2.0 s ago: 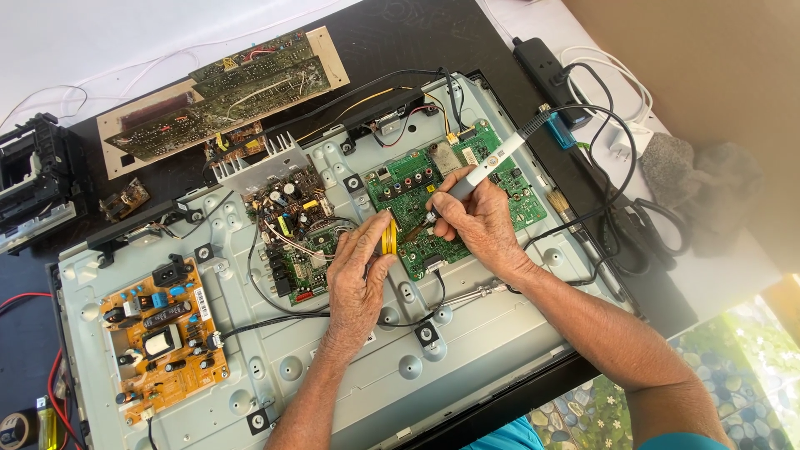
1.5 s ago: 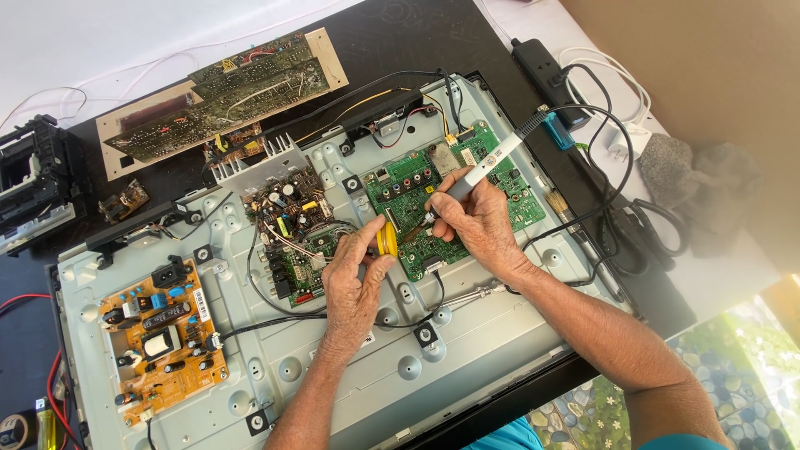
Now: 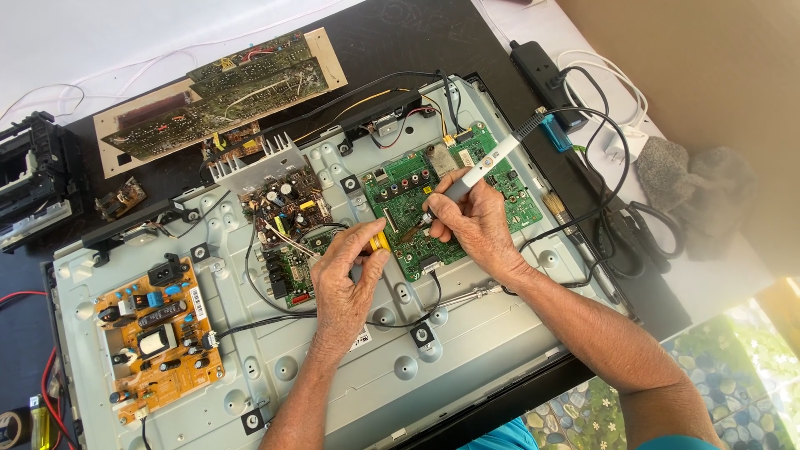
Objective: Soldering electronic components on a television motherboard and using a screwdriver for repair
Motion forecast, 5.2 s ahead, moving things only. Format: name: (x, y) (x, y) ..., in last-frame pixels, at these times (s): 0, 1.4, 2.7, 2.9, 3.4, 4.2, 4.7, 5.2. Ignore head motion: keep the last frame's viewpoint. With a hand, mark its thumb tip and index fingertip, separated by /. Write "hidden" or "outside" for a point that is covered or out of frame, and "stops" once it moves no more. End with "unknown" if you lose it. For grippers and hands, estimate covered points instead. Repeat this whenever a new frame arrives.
yellow solder wire spool: (376, 243) (374, 239) (377, 236) (377, 237) (379, 238) (373, 235) (365, 228) (370, 227)
left hand: (387, 249)/(383, 220) (390, 252)/(369, 218) (391, 251)/(372, 210) (389, 250)/(372, 208) (390, 251)/(375, 212) (384, 244)/(366, 211) (378, 238)/(354, 207) (384, 237)/(361, 204)

